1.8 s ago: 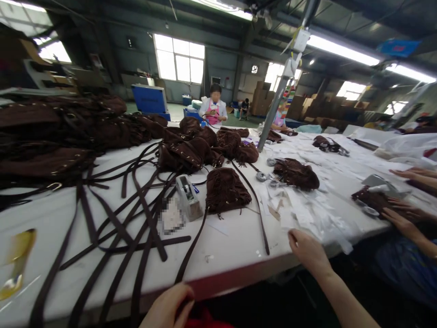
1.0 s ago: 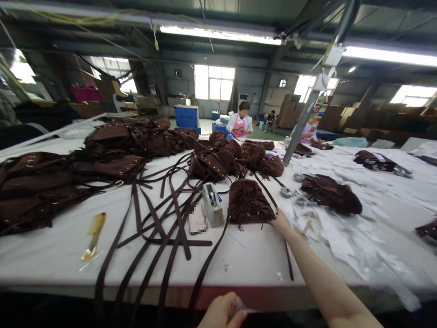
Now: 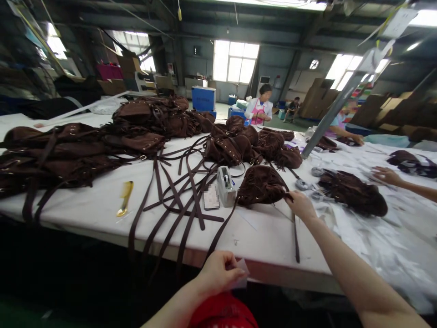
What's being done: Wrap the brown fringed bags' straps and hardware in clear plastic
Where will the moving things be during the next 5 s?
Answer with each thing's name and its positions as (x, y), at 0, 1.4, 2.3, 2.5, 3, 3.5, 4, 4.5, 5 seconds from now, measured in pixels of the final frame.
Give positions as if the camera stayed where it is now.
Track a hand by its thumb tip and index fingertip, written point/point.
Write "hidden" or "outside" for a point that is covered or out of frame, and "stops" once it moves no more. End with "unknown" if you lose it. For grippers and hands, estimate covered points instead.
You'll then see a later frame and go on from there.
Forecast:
brown fringed bag: (262, 185) (271, 212) (270, 209) (269, 208) (269, 210) stops
clear plastic sleeve: (240, 274) (243, 279) (232, 293) (233, 293) (237, 295) (248, 288) (241, 287) (242, 294) (247, 294)
left hand: (243, 273)/(235, 275) (252, 274)/(241, 280) (241, 289)/(231, 290) (244, 288)/(233, 292) (246, 292)/(236, 297) (255, 290)/(249, 294) (251, 285)/(243, 291) (255, 283)/(245, 292) (262, 286)/(260, 292)
right hand: (285, 199)/(287, 200) (268, 283)/(269, 283) (264, 275)/(260, 265) (263, 277)/(263, 267) (267, 273)/(268, 264) (261, 276)/(260, 268) (267, 273)/(268, 264) (263, 278)/(262, 269) (273, 273)/(262, 267)

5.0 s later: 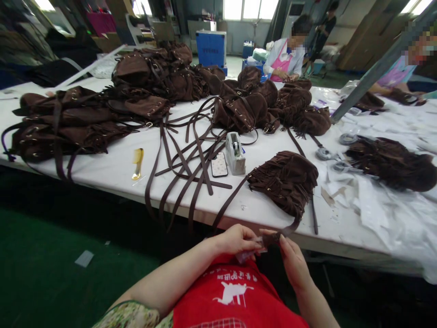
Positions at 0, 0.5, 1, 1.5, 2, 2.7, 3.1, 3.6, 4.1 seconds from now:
clear plastic sleeve: (250, 251) (256, 248) (265, 248) (261, 255) (261, 260) (259, 259) (275, 252) (288, 236) (287, 237)
left hand: (265, 248)/(262, 251) (273, 245)/(270, 249) (280, 249)/(276, 252) (289, 247)/(282, 249) (281, 242)/(277, 249) (278, 264)/(282, 262) (291, 240)/(288, 239) (300, 220)/(295, 220) (298, 214)/(295, 216)
right hand: (278, 238)/(267, 232) (286, 239)/(276, 230) (287, 241)/(279, 233) (288, 237)/(280, 230) (284, 238)/(277, 235) (293, 235)/(286, 236) (296, 230)/(293, 240) (309, 224)/(302, 215) (284, 250)/(280, 247)

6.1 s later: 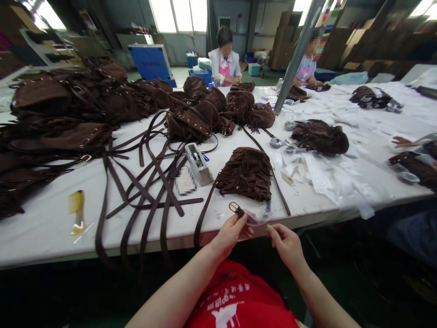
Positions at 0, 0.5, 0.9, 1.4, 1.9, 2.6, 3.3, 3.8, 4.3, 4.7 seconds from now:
brown fringed bag: (246, 173) (246, 179) (249, 182) (249, 181) (249, 182) (250, 183) (249, 186) (245, 185) (237, 178) (237, 179)
clear plastic sleeve: (259, 215) (259, 231) (258, 224) (255, 213) (252, 213) (253, 222) (256, 225) (257, 223) (248, 207) (248, 209)
left hand: (248, 216)/(254, 219) (252, 227)/(255, 230) (245, 220)/(251, 229) (249, 229)/(255, 221) (251, 218)/(252, 224) (258, 230)/(257, 225) (253, 234)/(253, 229) (254, 226)/(252, 231) (245, 209)/(241, 217) (245, 211)/(240, 218)
right hand: (270, 228)/(267, 231) (261, 230)/(258, 223) (256, 229)/(259, 234) (261, 229)/(259, 231) (264, 218)/(263, 223) (262, 218)/(265, 226) (259, 225)/(261, 234) (262, 222)/(258, 229) (292, 184)/(290, 185) (289, 178)/(288, 180)

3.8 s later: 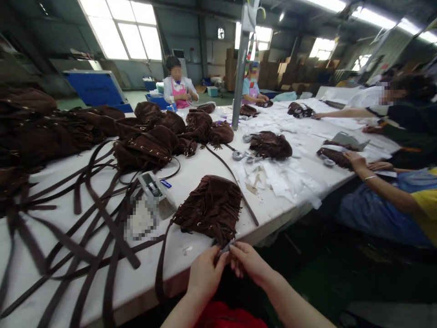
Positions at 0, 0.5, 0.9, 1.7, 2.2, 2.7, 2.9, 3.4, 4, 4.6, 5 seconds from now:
brown fringed bag: (210, 208) (201, 202) stops
clear plastic sleeve: (227, 247) (216, 231) (217, 233) stops
white paper strip: hidden hidden hidden hidden (257, 176) (267, 203) (272, 226) (291, 321) stops
tan cardboard strip: hidden hidden hidden hidden hidden hidden hidden (231, 193) (231, 193) (244, 211) (245, 207)
left hand: (224, 252)/(224, 257) (213, 234)/(211, 245) (213, 237)/(210, 246) stops
right hand: (231, 245)/(229, 253) (256, 194)/(255, 195) (253, 188)/(253, 190) (256, 182)/(256, 179) (257, 182)/(259, 185) (268, 197)/(270, 198) (263, 194)/(263, 195) (256, 193)/(257, 195) (267, 213)/(268, 214) (261, 212)/(261, 209) (259, 208)/(262, 207)

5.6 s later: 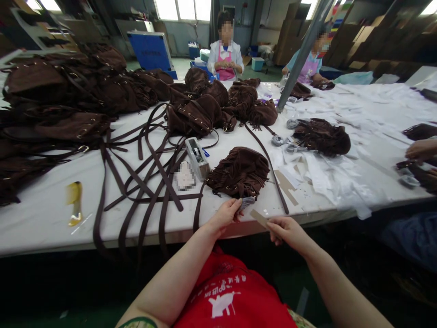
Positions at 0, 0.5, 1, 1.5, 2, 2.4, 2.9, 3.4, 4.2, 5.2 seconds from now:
clear plastic sleeve: (248, 201) (248, 208) (246, 214) (244, 213) (242, 215) (236, 216) (237, 215) (239, 217) (238, 216) (239, 213)
tan cardboard strip: (260, 219) (244, 217) (230, 213) (234, 235) (233, 236) (223, 222) (222, 221) (222, 220) (222, 218) hidden
left hand: (243, 200)/(243, 209) (245, 205)/(244, 212) (243, 215)/(241, 222) (241, 213)/(239, 224) (240, 213)/(236, 224) (235, 214)/(236, 223) (235, 215)/(237, 218) (236, 225)/(238, 198) (238, 219)/(236, 214) (239, 216)/(236, 204)
right hand: (268, 222)/(268, 230) (252, 217)/(247, 216) (252, 212)/(246, 208) (263, 187)/(264, 182) (249, 226)/(240, 225) (239, 216)/(238, 220) (241, 216)/(239, 218) (242, 219)/(242, 215) (248, 218)/(244, 214) (238, 206)/(239, 212)

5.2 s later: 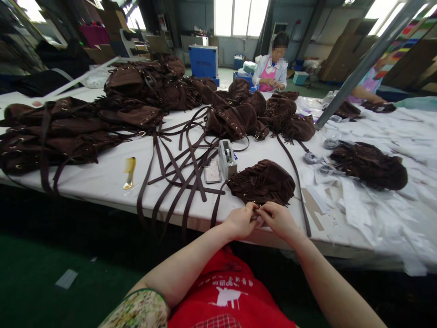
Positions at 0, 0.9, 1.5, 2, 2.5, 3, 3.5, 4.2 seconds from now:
left hand: (258, 221)/(256, 209) (257, 222)/(254, 227) (258, 225)/(257, 230) (260, 215)/(259, 226) (257, 216)/(253, 225) (257, 212)/(253, 222) (260, 214)/(256, 221) (255, 210)/(250, 217)
right hand: (258, 210)/(258, 217) (265, 222)/(260, 216) (264, 225)/(257, 219) (261, 226)/(258, 227) (265, 228)/(260, 227) (266, 231)/(258, 228) (263, 233)/(256, 233) (263, 232)/(258, 228)

